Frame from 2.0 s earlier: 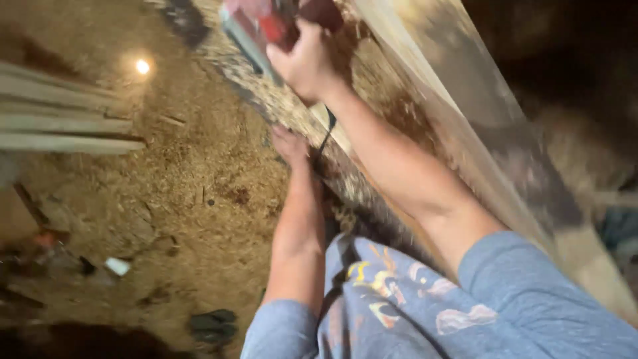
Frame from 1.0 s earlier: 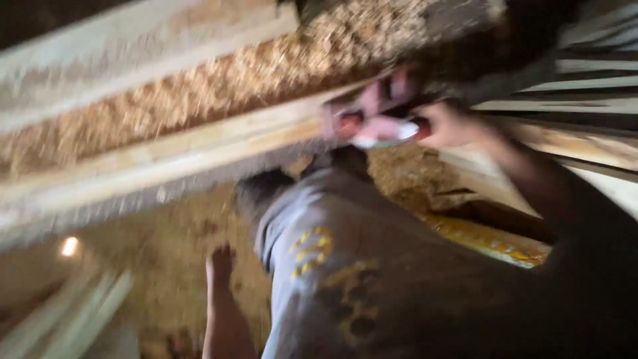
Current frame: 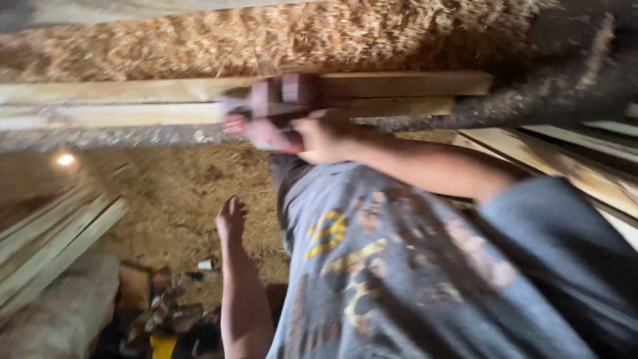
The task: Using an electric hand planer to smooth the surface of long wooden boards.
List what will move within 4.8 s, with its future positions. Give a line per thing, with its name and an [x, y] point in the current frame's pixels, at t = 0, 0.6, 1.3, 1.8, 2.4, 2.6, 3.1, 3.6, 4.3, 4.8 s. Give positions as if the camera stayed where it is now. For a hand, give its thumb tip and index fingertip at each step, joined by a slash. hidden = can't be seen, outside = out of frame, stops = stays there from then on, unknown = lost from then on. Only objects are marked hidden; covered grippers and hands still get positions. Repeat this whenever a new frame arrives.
red electric hand planer: [269, 115] [292, 117] [459, 107] [356, 115] [167, 120] [92, 122] [316, 119] [352, 111] [140, 135] [184, 129]
left hand: [234, 199]/[234, 197] [232, 199]/[231, 196] [271, 187]/[270, 183] [260, 184]/[258, 181] [236, 196]/[237, 194] [230, 207]/[234, 202] [306, 217]/[303, 216] [308, 208]/[306, 207] [291, 223]/[295, 219] [292, 223]/[293, 221]
right hand: [293, 147]/[299, 140] [315, 159]/[318, 145] [500, 139]/[498, 127] [390, 143]/[395, 136] [196, 149]/[199, 138] [122, 145]/[121, 136] [352, 137]/[349, 125] [390, 132]/[391, 121] [158, 139]/[162, 138] [186, 136]/[183, 130]

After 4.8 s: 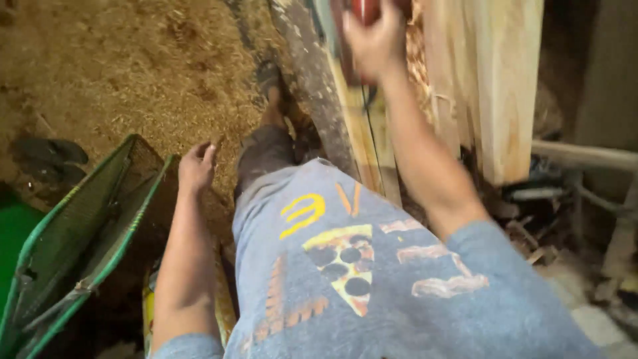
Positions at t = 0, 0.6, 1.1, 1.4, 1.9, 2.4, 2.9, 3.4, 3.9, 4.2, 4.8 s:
red electric hand planer: [357, 15] [389, 200] [374, 121] [360, 47] outside outside [353, 32] outside outside outside outside
left hand: [213, 146]/[209, 144] [256, 162]/[250, 157] [248, 152]/[241, 149] [243, 129]/[236, 127] outside outside outside outside outside outside outside
right hand: [348, 17]/[354, 14] [387, 233]/[394, 230] [371, 157]/[379, 156] [357, 87]/[364, 83] outside outside [350, 82]/[360, 81] outside outside outside outside

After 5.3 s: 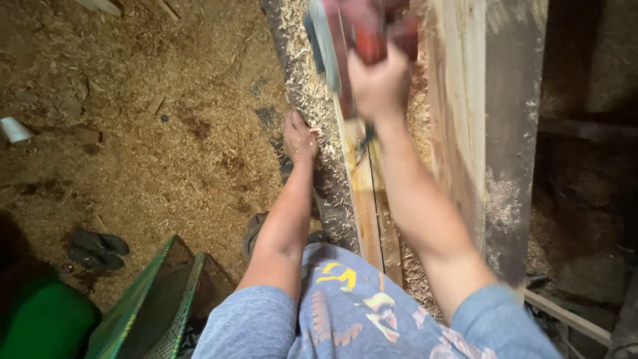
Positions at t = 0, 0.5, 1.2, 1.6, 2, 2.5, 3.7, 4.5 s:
red electric hand planer: [359, 28] [381, 144] [375, 157] [351, 21] [375, 148] [381, 201] [385, 241] [348, 4]
right hand: [353, 54]/[358, 66] [375, 184]/[382, 179] [374, 198]/[381, 197] [350, 32]/[353, 49] [369, 185]/[375, 180] [378, 240]/[384, 238] [381, 278]/[389, 273] [343, 33]/[349, 46]

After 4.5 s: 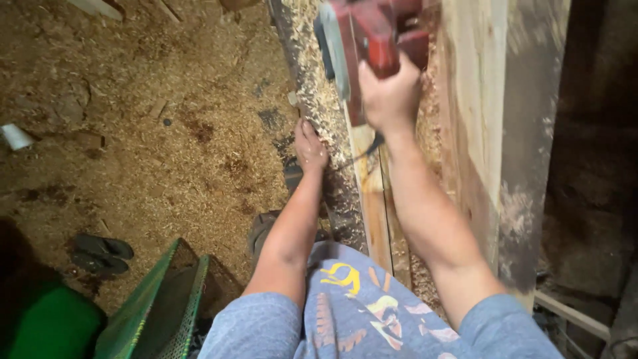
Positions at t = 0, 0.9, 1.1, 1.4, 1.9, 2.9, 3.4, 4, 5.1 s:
red electric hand planer: [371, 35] [435, 270] [448, 337] outside outside [414, 345] [410, 263] outside [404, 269]
left hand: [305, 124]/[303, 118] [292, 129]/[286, 117] [248, 152]/[254, 149] [247, 210]/[239, 210] [290, 305]/[282, 297] [265, 297]/[259, 290] [251, 320]/[250, 321] [283, 319]/[276, 311] [288, 290]/[282, 280]
right hand: [365, 62]/[371, 74] [417, 297]/[423, 294] outside/[431, 355] outside outside outside [392, 278]/[385, 278] outside [396, 291]/[399, 289]

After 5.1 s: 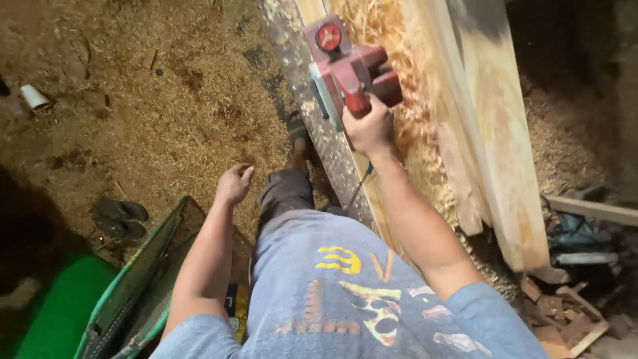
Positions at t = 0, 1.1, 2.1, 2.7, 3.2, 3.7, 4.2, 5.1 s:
red electric hand planer: [348, 76] [392, 204] outside outside [335, 31] outside outside outside
left hand: [252, 168]/[250, 167] [266, 159]/[262, 155] outside outside outside outside outside outside
right hand: [345, 110]/[351, 110] [389, 238]/[396, 238] outside outside [336, 72]/[345, 71] outside outside outside

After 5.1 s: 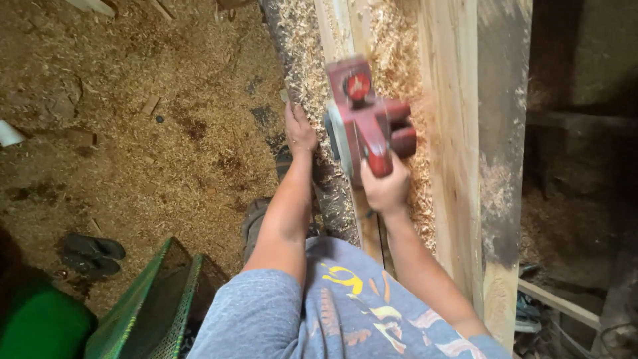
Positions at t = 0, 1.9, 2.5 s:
red electric hand planer: [366, 122] outside outside
left hand: [297, 105]/[290, 101] [212, 248]/[230, 230] [270, 298]/[257, 292]
right hand: [366, 164]/[373, 161] outside outside

